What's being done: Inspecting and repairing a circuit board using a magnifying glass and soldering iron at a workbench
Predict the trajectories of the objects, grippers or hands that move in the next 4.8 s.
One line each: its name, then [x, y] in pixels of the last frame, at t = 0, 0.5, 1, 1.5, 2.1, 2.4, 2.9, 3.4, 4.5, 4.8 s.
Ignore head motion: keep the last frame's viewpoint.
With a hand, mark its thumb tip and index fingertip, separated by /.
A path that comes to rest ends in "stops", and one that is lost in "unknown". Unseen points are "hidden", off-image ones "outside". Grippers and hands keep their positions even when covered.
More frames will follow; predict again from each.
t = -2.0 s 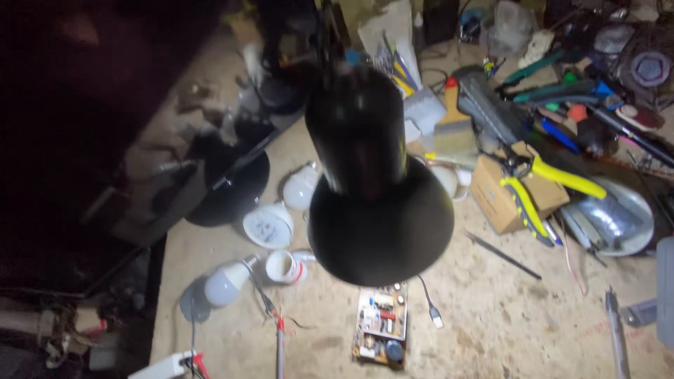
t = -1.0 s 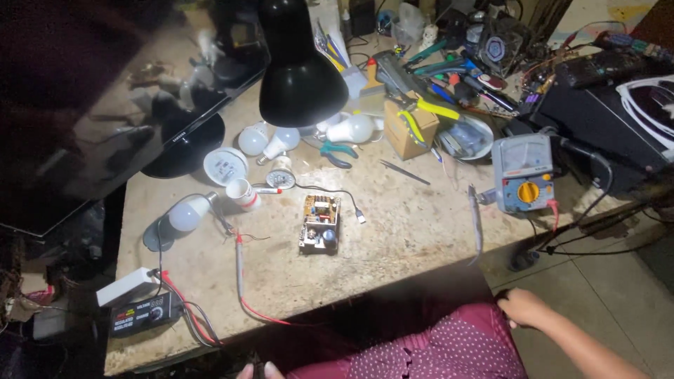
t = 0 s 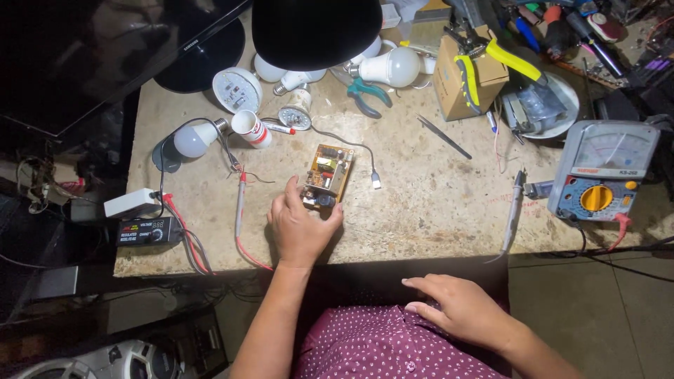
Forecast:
circuit board: [326, 178] [315, 186] [319, 196] [353, 202] [366, 191] [366, 188] [369, 184] [374, 196] stops
black USB cable: [353, 143] [346, 142] [355, 119] stops
left hand: [336, 207]/[295, 179] [278, 200]/[309, 201] [280, 206]/[318, 210] [345, 243]/[313, 201] [345, 227]/[340, 183] [358, 214]/[341, 172] [357, 211]/[350, 173] [355, 188]/[350, 183] [337, 207]/[334, 197] [339, 215]/[336, 205]
right hand: [410, 308]/[404, 284] [377, 205]/[376, 196] [375, 174]/[369, 160] [388, 190]/[384, 170] [401, 194]/[396, 180] [403, 192]/[399, 181] [405, 195]/[405, 178] [408, 192]/[404, 185] stops

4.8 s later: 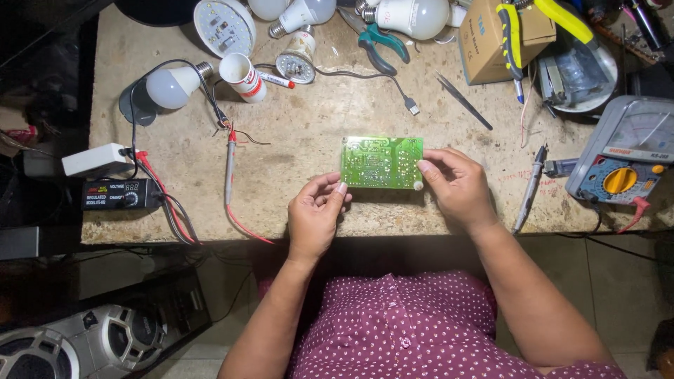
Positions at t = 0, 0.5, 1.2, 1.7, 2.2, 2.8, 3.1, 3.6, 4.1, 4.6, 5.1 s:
circuit board: [382, 162] [381, 166] [380, 167] [380, 156] [354, 119] [343, 115] [346, 123] [377, 146] [401, 147] [375, 156] [376, 157]
left hand: [345, 188]/[340, 176] [344, 191]/[338, 179] [342, 191]/[337, 167] [346, 174]/[335, 155] [335, 149]/[300, 113] [327, 153]/[304, 133] [324, 159]/[310, 148] [400, 195]/[385, 170] [374, 126]/[364, 98] [361, 132]/[339, 113] [342, 129]/[332, 117]
right hand: [421, 162]/[418, 155] [422, 165]/[417, 157] [423, 170]/[418, 160] [424, 168]/[421, 162] [406, 114]/[397, 107] [385, 94]/[373, 76] [380, 100]/[368, 84] [378, 101]/[361, 85] [394, 113]/[390, 108] [399, 126]/[390, 117] [396, 148]/[391, 141]

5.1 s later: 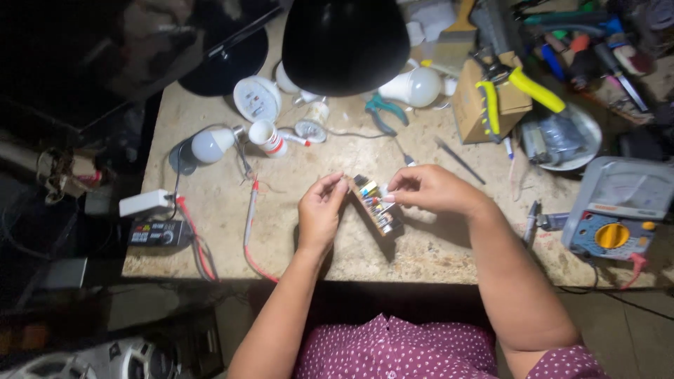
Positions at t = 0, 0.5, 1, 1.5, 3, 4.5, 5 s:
circuit board: [375, 207] [357, 212] [362, 215] [344, 204] [321, 200] [333, 223] [337, 230]
left hand: [346, 183]/[339, 173] [352, 172]/[355, 168] [351, 172]/[356, 167] [336, 170]/[340, 161] [302, 186]/[303, 193] [316, 233]/[297, 232] [325, 253]/[300, 251]
right hand: [391, 201]/[388, 194] [372, 226]/[371, 222] [384, 235]/[379, 225] [362, 236]/[360, 215] [406, 162]/[402, 141] [593, 69]/[591, 55] [491, 74]/[519, 39]

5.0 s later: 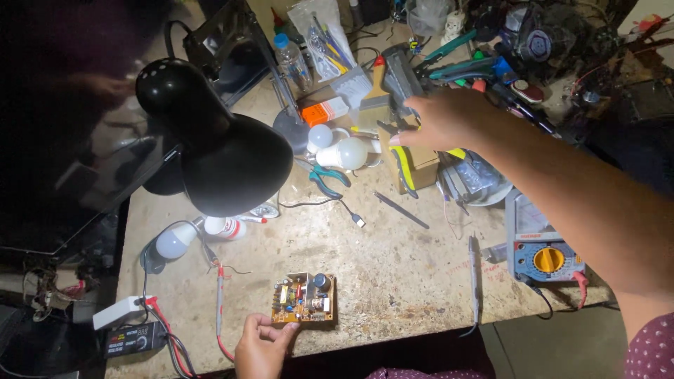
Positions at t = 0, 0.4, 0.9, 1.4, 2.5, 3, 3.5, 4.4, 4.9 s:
circuit board: [304, 298] [305, 300] [301, 303] [296, 308] [309, 282] [314, 272] [314, 276] [304, 273] [307, 270]
white magnifying glass: hidden hidden hidden hidden [332, 204] [337, 289] [334, 290] [318, 280] [314, 282]
left hand: [295, 324]/[271, 328] [298, 333]/[265, 318] [297, 330]/[265, 299] [290, 342]/[273, 277] [320, 307]/[276, 270] [327, 292]/[285, 260] [334, 301]/[290, 266] [313, 302]/[272, 268] [315, 296]/[272, 267]
right hand: [390, 142]/[411, 105] [360, 158]/[348, 144] [336, 186]/[335, 157] [327, 162]/[326, 140] [342, 231]/[351, 212] [343, 311]/[345, 288] [343, 313]/[345, 290] [326, 305]/[329, 284] [321, 307]/[323, 283]

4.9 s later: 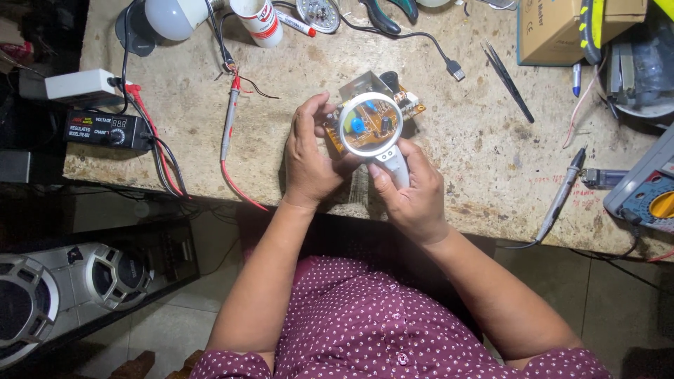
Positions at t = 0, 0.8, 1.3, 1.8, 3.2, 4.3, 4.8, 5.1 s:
circuit board: [372, 116] [360, 114] [361, 114] [373, 123] [387, 120] [378, 122] [376, 114] [377, 112]
white magnifying glass: [377, 135] [407, 139] [409, 142] [415, 163] [409, 169] [403, 170] stops
left hand: [372, 153]/[323, 96] [371, 144]/[325, 95] [371, 145]/[326, 96] [374, 155]/[347, 103] [395, 163]/[397, 133] [378, 159]/[346, 88] [376, 155]/[380, 133] [377, 149]/[383, 132]
right hand: [376, 168]/[389, 140] [398, 170]/[413, 151] [399, 173]/[416, 152] [407, 191]/[424, 170] [402, 196]/[422, 173] [398, 199]/[418, 175] stops

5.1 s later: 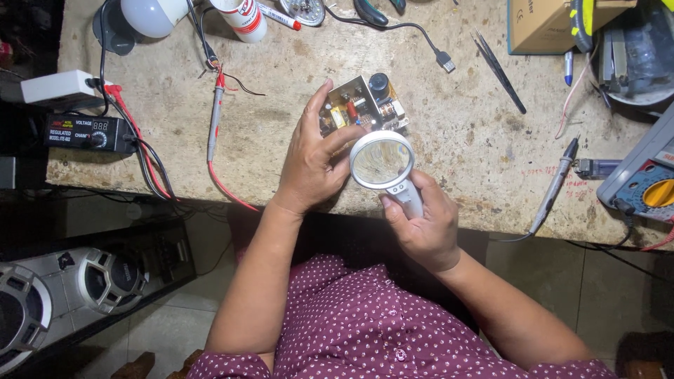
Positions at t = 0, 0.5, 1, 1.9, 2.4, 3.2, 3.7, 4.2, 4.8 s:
circuit board: [362, 111] [366, 109] [360, 116] [364, 120] [342, 57] [345, 60] [348, 57] [345, 56] [353, 72]
white magnifying glass: [389, 171] [456, 147] [431, 139] [371, 138] [445, 1] [410, 74] [394, 95] [439, 11] [436, 27]
left hand: [364, 149]/[368, 131] [331, 134]/[330, 100] [320, 135]/[331, 111] [330, 140]/[330, 122] [355, 92]/[327, 43] [364, 91]/[318, 49] [366, 97]/[307, 46] [357, 93]/[291, 40] [365, 105]/[327, 49]
right hand: [385, 199]/[404, 174] [434, 186]/[436, 176] [416, 174]/[422, 163] [378, 169]/[384, 141] [439, 43]/[455, 18] [422, 109]/[417, 71] [411, 124]/[400, 87] [443, 43]/[438, 52] [439, 39]/[417, 65]

